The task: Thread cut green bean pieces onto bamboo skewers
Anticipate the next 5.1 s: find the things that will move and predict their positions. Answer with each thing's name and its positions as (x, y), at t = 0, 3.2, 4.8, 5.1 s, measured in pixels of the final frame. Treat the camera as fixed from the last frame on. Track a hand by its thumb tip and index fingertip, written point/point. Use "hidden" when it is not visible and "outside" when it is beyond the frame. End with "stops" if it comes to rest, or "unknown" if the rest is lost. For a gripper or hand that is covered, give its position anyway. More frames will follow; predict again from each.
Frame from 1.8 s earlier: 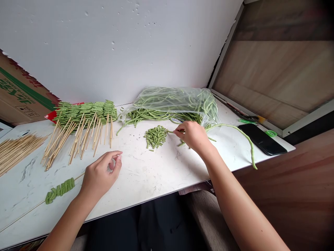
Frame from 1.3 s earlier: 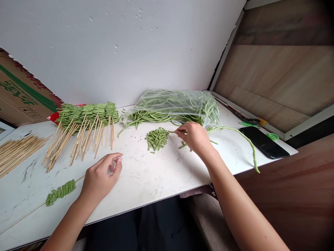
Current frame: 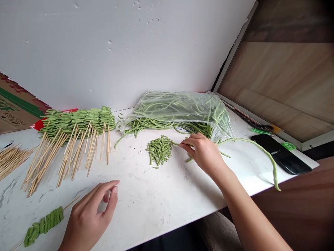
long green bean: (236, 139) (229, 154) hidden (33, 225)

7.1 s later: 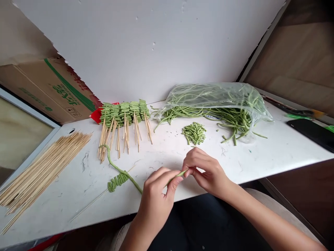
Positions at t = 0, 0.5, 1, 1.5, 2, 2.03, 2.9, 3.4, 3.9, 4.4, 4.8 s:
long green bean: (135, 183) (124, 181) (126, 193) (135, 195) (136, 188) (136, 188) (136, 184) (128, 185) (131, 184) (133, 184) (141, 181)
green bean stem tip: hidden hidden hidden hidden hidden hidden hidden (196, 158) (192, 147) hidden hidden
left hand: (179, 178)/(184, 174) (167, 175)/(179, 183) (172, 175)/(176, 173) (175, 177)/(173, 176) (174, 178)/(172, 179) (173, 178)/(173, 179) (175, 177)/(177, 180) (172, 176)/(174, 180) (177, 176)/(180, 175) (179, 177)/(180, 176) (176, 172)/(168, 166)
right hand: (185, 169)/(183, 173) (182, 172)/(179, 181) (181, 180)/(179, 178) (184, 173)/(179, 175) (185, 175)/(179, 178) (186, 174)/(179, 178) (185, 172)/(184, 178) (195, 158)/(191, 163) (194, 145)/(190, 145) (192, 132)/(190, 134) (182, 166)/(176, 160)

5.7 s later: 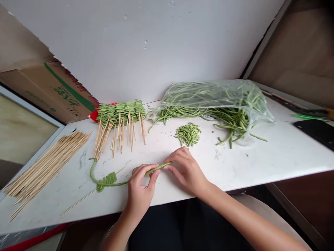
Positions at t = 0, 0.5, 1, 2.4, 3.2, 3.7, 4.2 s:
left hand: (157, 171)/(157, 167) (159, 172)/(160, 169) (160, 172)/(160, 171) (160, 172)/(160, 172) (157, 175)/(160, 184) (159, 178)/(162, 186) (155, 175)/(164, 172)
right hand: (166, 166)/(165, 164) (165, 169)/(162, 169) (165, 169)/(162, 170) (164, 172)/(160, 172) (161, 176)/(161, 181) (164, 176)/(164, 185) unknown

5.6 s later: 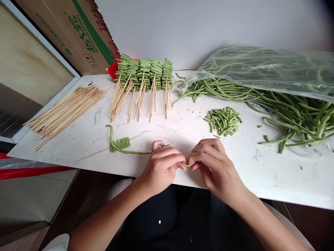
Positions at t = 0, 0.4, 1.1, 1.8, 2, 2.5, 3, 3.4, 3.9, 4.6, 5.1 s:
long green bean: (137, 153) (138, 152) (141, 154) (141, 160) (141, 157) (141, 151) stops
short green bean piece: hidden (197, 157) hidden hidden hidden hidden (210, 154) stops
short green bean piece: hidden hidden hidden hidden hidden (195, 165) (236, 143) (222, 143) (220, 145) (212, 146) (220, 149)
left hand: (179, 156)/(185, 167) (187, 160)/(192, 167) (184, 158)/(188, 144) (186, 159)/(188, 162) (182, 158)/(187, 168) (178, 157)/(188, 168) (180, 155)/(187, 160) (184, 157)/(187, 157) stops
right hand: (197, 160)/(188, 165) (199, 155)/(195, 156) (193, 164)/(188, 156) (195, 159)/(189, 161) (194, 161)/(191, 168) (193, 165)/(192, 169) (228, 145)/(225, 140) (223, 143)/(213, 139) (224, 146)/(212, 144) (217, 148)/(211, 145) (222, 147)/(218, 150)

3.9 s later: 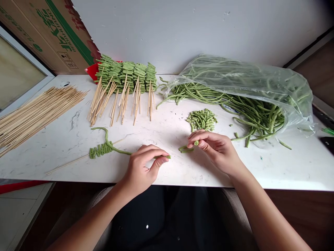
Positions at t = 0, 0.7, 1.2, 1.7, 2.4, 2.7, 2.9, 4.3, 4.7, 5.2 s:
short green bean piece: (196, 143) (189, 144) (196, 147) (192, 146) (193, 145) (193, 147) (195, 145) (194, 146) (196, 146) (200, 150)
right hand: (199, 143)/(190, 143) (193, 146)/(189, 143) (197, 145)/(195, 148) (196, 148)/(192, 147) (191, 146)/(187, 142) (190, 150)/(187, 146) (193, 146)/(189, 147) (195, 146)/(190, 148) (197, 145)/(190, 151) (201, 148)/(194, 159)

